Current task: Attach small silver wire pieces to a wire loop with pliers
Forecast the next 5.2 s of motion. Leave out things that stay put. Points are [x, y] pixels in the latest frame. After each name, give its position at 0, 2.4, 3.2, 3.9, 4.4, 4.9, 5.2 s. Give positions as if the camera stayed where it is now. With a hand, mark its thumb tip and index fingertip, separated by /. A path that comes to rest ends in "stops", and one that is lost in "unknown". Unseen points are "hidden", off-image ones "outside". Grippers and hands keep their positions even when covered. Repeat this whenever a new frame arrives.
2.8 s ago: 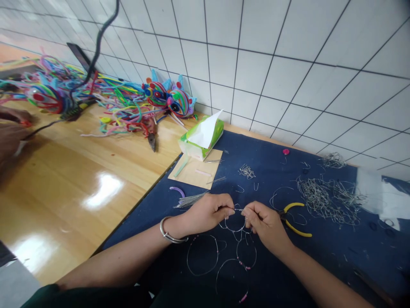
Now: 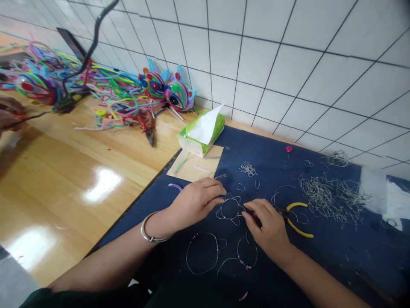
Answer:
silver wire loop with petal-shaped wire pieces: [230, 209] [222, 206] stops
left hand: [224, 199]/[228, 195] [212, 209]/[217, 211] [213, 204]/[219, 205] [212, 202]/[220, 205] [217, 201]/[220, 205] [219, 202]/[218, 207] [219, 203]/[222, 205]
right hand: [247, 214]/[244, 206] [234, 216]/[224, 200] [233, 216]/[224, 200] [232, 216]/[224, 201] [232, 216]/[226, 201] stops

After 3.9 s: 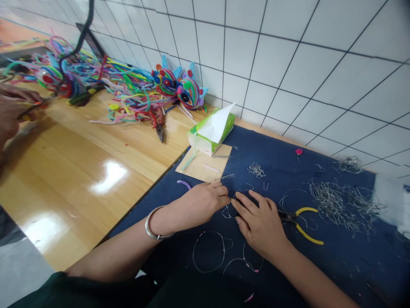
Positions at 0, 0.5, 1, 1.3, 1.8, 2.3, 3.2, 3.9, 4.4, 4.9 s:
silver wire loop with petal-shaped wire pieces: [231, 207] [231, 208] [232, 207] [233, 207] [236, 207] [238, 208] [241, 208] [241, 206] [243, 204] [243, 209]
left hand: [221, 202]/[228, 205] [227, 201]/[228, 205] [229, 203]/[227, 207] [228, 203]/[231, 205] [230, 202]/[233, 204] [230, 208]/[233, 205] [231, 215]/[234, 214] [236, 237]/[243, 234] [234, 216]/[246, 213] [238, 219]/[247, 204]
right hand: [241, 217]/[233, 202] [241, 217]/[235, 201] [241, 218]/[236, 201] [242, 217]/[237, 201] [243, 217]/[243, 201] [245, 215]/[243, 199] [248, 214]/[246, 194] [257, 210]/[250, 201] [256, 211]/[250, 201] [255, 215]/[253, 209]

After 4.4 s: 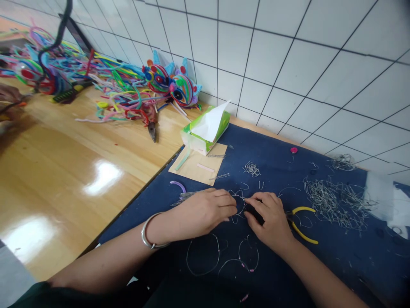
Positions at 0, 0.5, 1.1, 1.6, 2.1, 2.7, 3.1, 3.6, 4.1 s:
left hand: [229, 217]/[240, 214] [233, 219]/[241, 204] [232, 216]/[238, 203] [227, 207]/[232, 201] [217, 209]/[222, 216] [221, 223]/[221, 222] [220, 225]/[223, 224] [220, 227]/[224, 226] [227, 211]/[239, 205]
right hand: [250, 211]/[245, 200] [249, 215]/[248, 209] [253, 214]/[253, 215] [253, 213]/[251, 214] [248, 214]/[243, 203] [242, 217]/[242, 202] [239, 222]/[242, 203] [236, 224]/[243, 202] [240, 221]/[243, 200]

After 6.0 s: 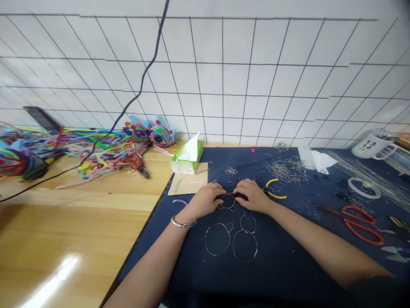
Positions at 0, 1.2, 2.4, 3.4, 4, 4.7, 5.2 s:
silver wire loop with petal-shaped wire pieces: [228, 201] [229, 202] [229, 207] [235, 200] [236, 204] [239, 209] [241, 206]
left hand: [224, 202]/[229, 194] [221, 195]/[225, 191] [221, 202]/[219, 203] [228, 193]/[228, 193] [230, 195]/[230, 195] [234, 198]/[234, 200] [233, 195]/[237, 197]
right hand: [238, 200]/[234, 195] [244, 192]/[239, 191] [239, 201]/[242, 202] [245, 195]/[239, 195] [245, 196]/[241, 197] [245, 198]/[241, 199] [246, 193]/[243, 196]

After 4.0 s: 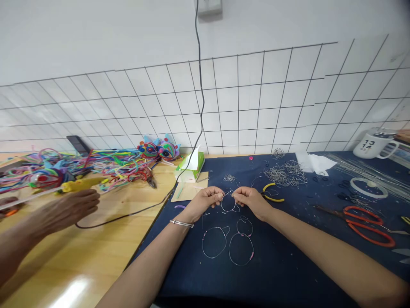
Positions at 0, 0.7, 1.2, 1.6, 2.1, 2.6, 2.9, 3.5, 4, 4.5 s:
left hand: [223, 194]/[224, 196] [227, 197]/[228, 200] [225, 193]/[230, 196] [225, 193]/[229, 194] [222, 196]/[221, 189] [226, 207]/[231, 205] [229, 214]/[234, 211] [226, 207]/[230, 202] [225, 206]/[229, 200] [231, 212]/[234, 213]
right hand: [236, 195]/[235, 197] [236, 197]/[234, 199] [239, 193]/[236, 196] [240, 193]/[237, 196] [244, 186]/[241, 186] [261, 171]/[259, 169] [259, 176]/[256, 175] [253, 183]/[250, 183] [241, 200]/[240, 201] [244, 221]/[247, 217]

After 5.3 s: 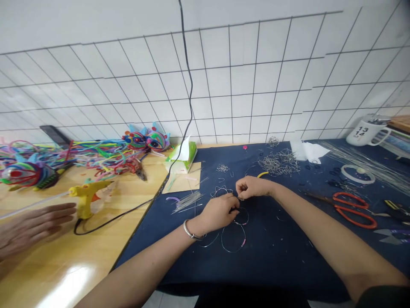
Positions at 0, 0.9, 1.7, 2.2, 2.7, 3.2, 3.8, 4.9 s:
small wire loop with pink beads: [240, 215] hidden [228, 205] [234, 216] [237, 213] stops
left hand: [237, 212]/[238, 208] [214, 179]/[216, 178] [225, 197]/[228, 197] [230, 208]/[234, 209] [232, 199]/[235, 199] [228, 195]/[226, 194] [220, 186]/[221, 187] [218, 189]/[219, 187]
right hand: [243, 198]/[242, 197] [241, 198]/[240, 196] [241, 200]/[236, 201] [238, 199]/[235, 197] [238, 183]/[237, 182] [229, 194]/[229, 194] [237, 183]/[230, 184] [237, 184]/[232, 186]

